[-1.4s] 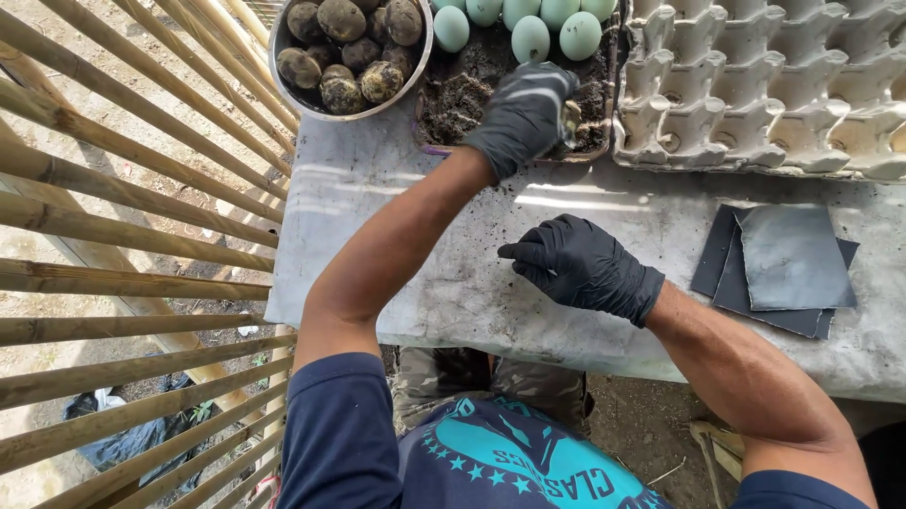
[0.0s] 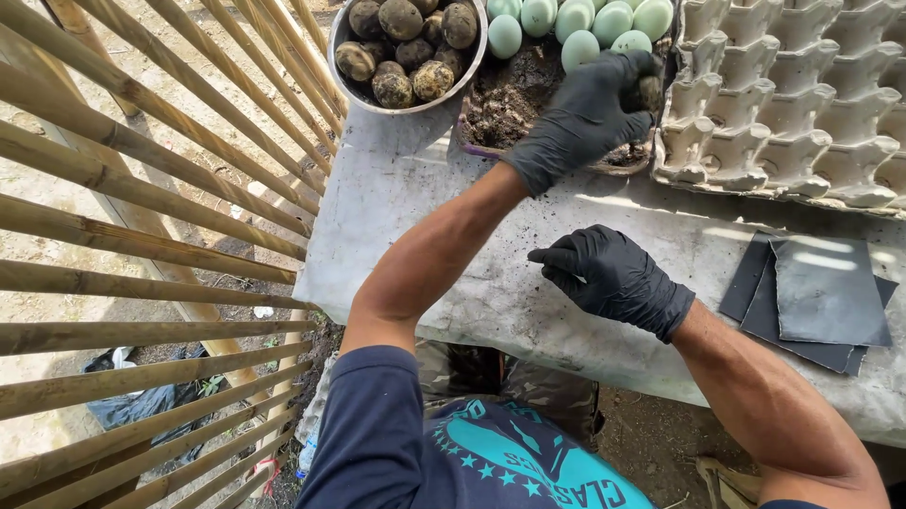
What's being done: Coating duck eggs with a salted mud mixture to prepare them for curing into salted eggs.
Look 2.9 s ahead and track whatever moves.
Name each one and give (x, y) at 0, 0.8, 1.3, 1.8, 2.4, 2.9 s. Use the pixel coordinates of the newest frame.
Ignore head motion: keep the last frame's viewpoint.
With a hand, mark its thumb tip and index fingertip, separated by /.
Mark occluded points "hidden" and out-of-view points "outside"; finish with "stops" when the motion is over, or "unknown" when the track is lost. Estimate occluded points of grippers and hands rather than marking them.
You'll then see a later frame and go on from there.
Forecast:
mud-coated duck egg: (646, 93) (459, 23) (464, 28) (463, 30) (462, 42) (462, 48)
left hand: (650, 119)/(664, 78) (469, 35)/(433, 31) (477, 45)/(466, 10) (433, 31)/(447, 34) (467, 57)/(469, 17) (471, 34)/(452, 23)

